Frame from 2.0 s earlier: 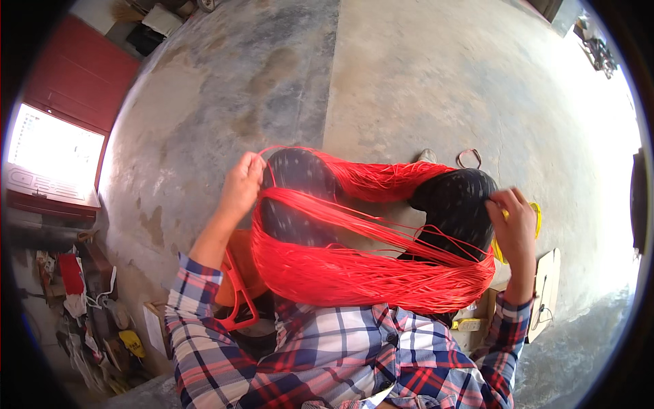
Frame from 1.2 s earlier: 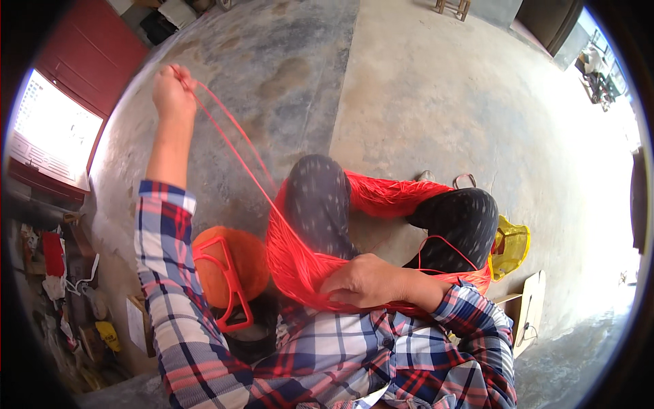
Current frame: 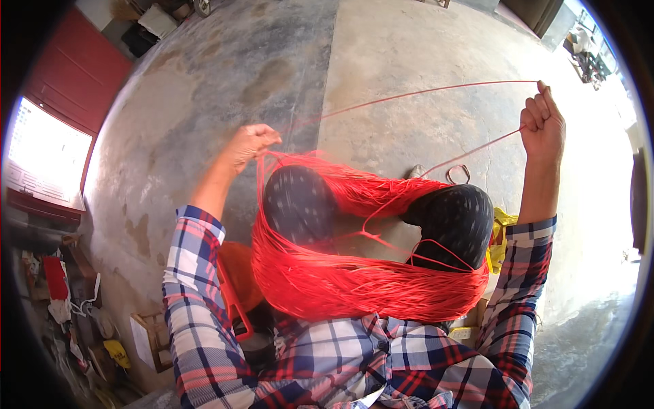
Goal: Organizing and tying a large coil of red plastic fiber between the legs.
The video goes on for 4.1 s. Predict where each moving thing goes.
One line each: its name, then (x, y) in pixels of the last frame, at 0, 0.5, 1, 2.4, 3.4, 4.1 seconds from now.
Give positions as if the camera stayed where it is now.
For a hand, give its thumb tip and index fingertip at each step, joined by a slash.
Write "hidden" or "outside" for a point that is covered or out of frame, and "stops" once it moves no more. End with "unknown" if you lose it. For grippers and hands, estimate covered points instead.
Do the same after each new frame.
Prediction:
large coil of red plastic fiber: (363, 288) (363, 288) (363, 288) (364, 284) (386, 284) (386, 284)
loose strand of red plastic fiber: (439, 89) (354, 137) (445, 81) (568, 81) (504, 46) (475, 118)
left hand: (279, 134)/(278, 141) (347, 137)/(345, 144) (322, 158)/(320, 156) (256, 182)/(263, 183) (451, 103)/(450, 115) (373, 141)/(369, 145)
right hand: (542, 88)/(532, 82) (363, 134)/(357, 120) (485, 47)/(468, 55) unknown

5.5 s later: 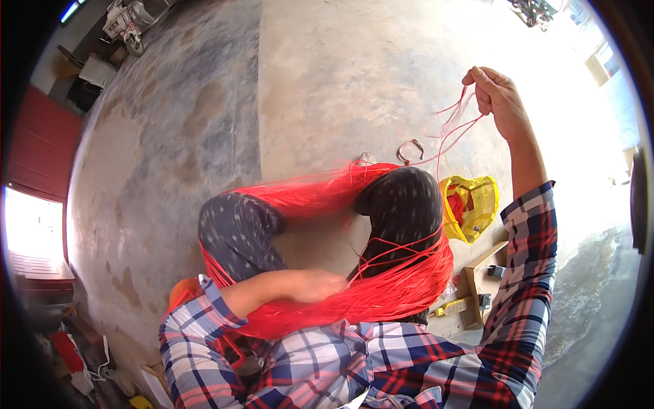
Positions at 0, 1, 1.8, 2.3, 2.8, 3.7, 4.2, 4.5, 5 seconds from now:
large coil of red plastic fiber: (353, 299) (338, 293) stops
loose strand of red plastic fiber: (458, 112) (396, 207) (554, 173) (577, 165) (607, 155) (490, 155) (500, 151) (474, 146) (441, 170)
left hand: (345, 290)/(345, 288) (245, 256)/(251, 257) (209, 244)/(213, 241) (389, 195)/(396, 183) (464, 229)/(463, 229) (343, 220)/(346, 226) (296, 262)/(295, 267) (254, 247)/(258, 247) (220, 281)/(219, 281)
right hand: (475, 69)/(465, 84) (420, 238)/(413, 241) (591, 150)/(582, 143) unknown

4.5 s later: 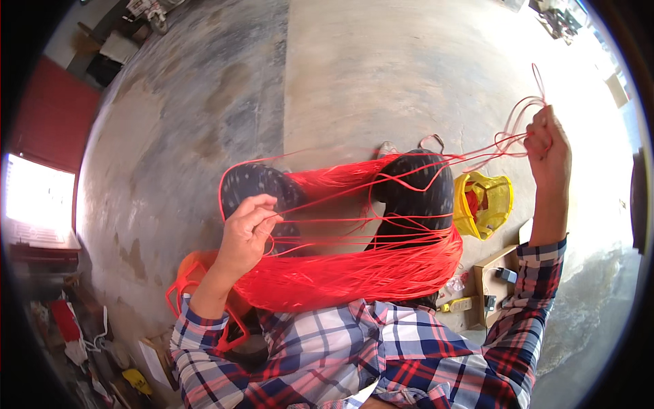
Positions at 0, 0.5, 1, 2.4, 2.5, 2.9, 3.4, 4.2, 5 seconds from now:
loose strand of red plastic fiber: (506, 138) (471, 161) (443, 178) (509, 114) (504, 110) (344, 162) (319, 120) (311, 125) (334, 140)
left hand: (277, 220)/(280, 220) (234, 255)/(233, 256) (213, 206)/(217, 212) (323, 185)/(328, 183) (347, 197)/(353, 202) (321, 165)/(324, 173) (183, 158)/(187, 159) (279, 136)/(284, 139) (312, 129)/(314, 139)
right hand: (549, 109)/(544, 124) (501, 151)/(499, 165) (465, 165)/(464, 182) (545, 84)/(537, 85) (537, 76)/(527, 78) (445, 107)/(451, 93) (465, 109)/(468, 130) (364, 115)/(371, 121) (351, 127)/(361, 130)

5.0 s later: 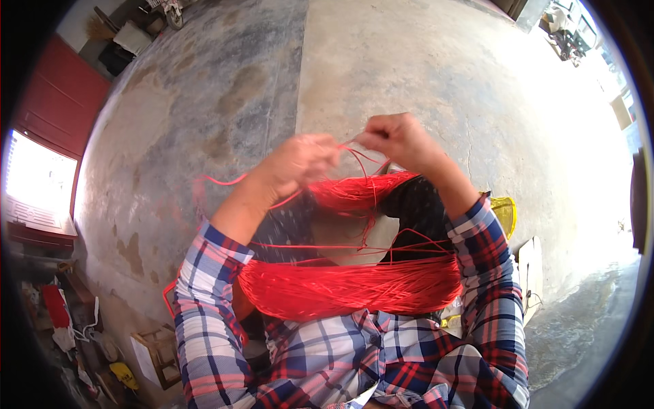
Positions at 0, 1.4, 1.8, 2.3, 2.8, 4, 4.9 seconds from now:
loose strand of red plastic fiber: (347, 151) (313, 168) (324, 137) (226, 151) (254, 130) (319, 150) (212, 117)
left hand: (326, 139)/(327, 149) (207, 136)/(210, 135) (289, 129)/(287, 134) (257, 117)/(262, 126) (208, 120)/(204, 128) (307, 126)/(307, 139) (182, 69)/(187, 72)
right hand: (364, 140)/(373, 143) (394, 143)/(398, 153) (371, 134)/(375, 144) (367, 138)/(370, 149) (365, 145)/(366, 157) (357, 154)/(360, 165) (349, 198)/(350, 185)

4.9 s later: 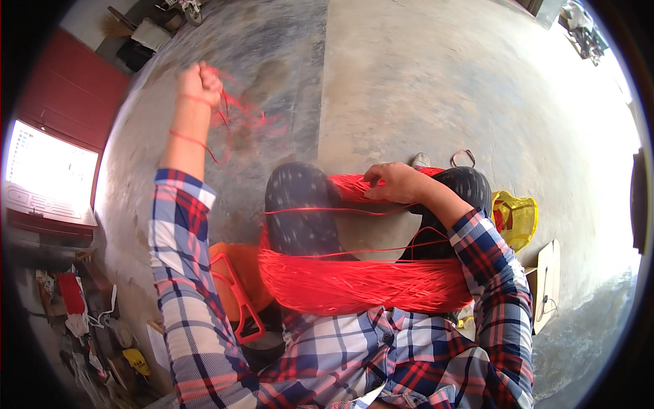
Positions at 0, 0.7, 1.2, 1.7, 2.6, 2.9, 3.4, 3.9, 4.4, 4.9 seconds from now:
loose strand of red plastic fiber: (230, 110) (324, 29) outside (362, 52) (321, 101) (320, 95) (324, 93) (360, 91) (413, 87) (423, 97)
right hand: (369, 193)/(371, 179) (350, 157)/(362, 107) (494, 75)/(475, 76) unknown

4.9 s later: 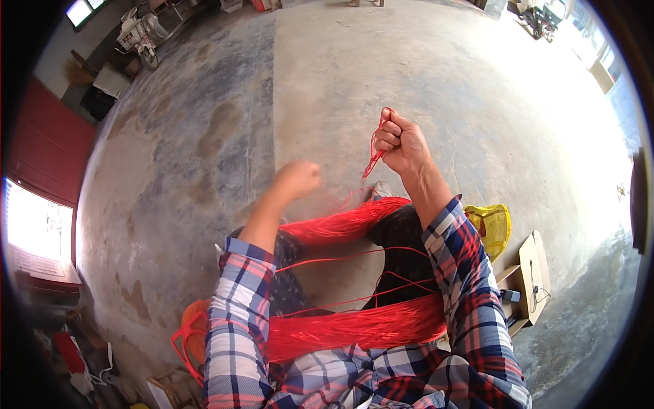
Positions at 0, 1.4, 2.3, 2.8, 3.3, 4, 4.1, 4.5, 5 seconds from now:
loose strand of red plastic fiber: (376, 151) (373, 154) (364, 156) (355, 166) (342, 178) (343, 179) (337, 177) (342, 176) (326, 164)
left hand: (316, 180)/(313, 180) (362, 188)/(362, 188) (355, 164)/(353, 167) (332, 152)/(328, 156) (317, 131)/(320, 139) (333, 153)/(343, 150) (302, 125)/(320, 117) (322, 143)/(324, 143) (264, 121)/(271, 120)
right hand: (392, 111)/(388, 114) (392, 106)/(389, 110) (385, 102)/(380, 107) (375, 134)/(384, 137) (333, 131)/(324, 147) (338, 126)/(335, 146) (324, 143)/(327, 163) (347, 119)/(344, 139) (346, 139)/(351, 158)

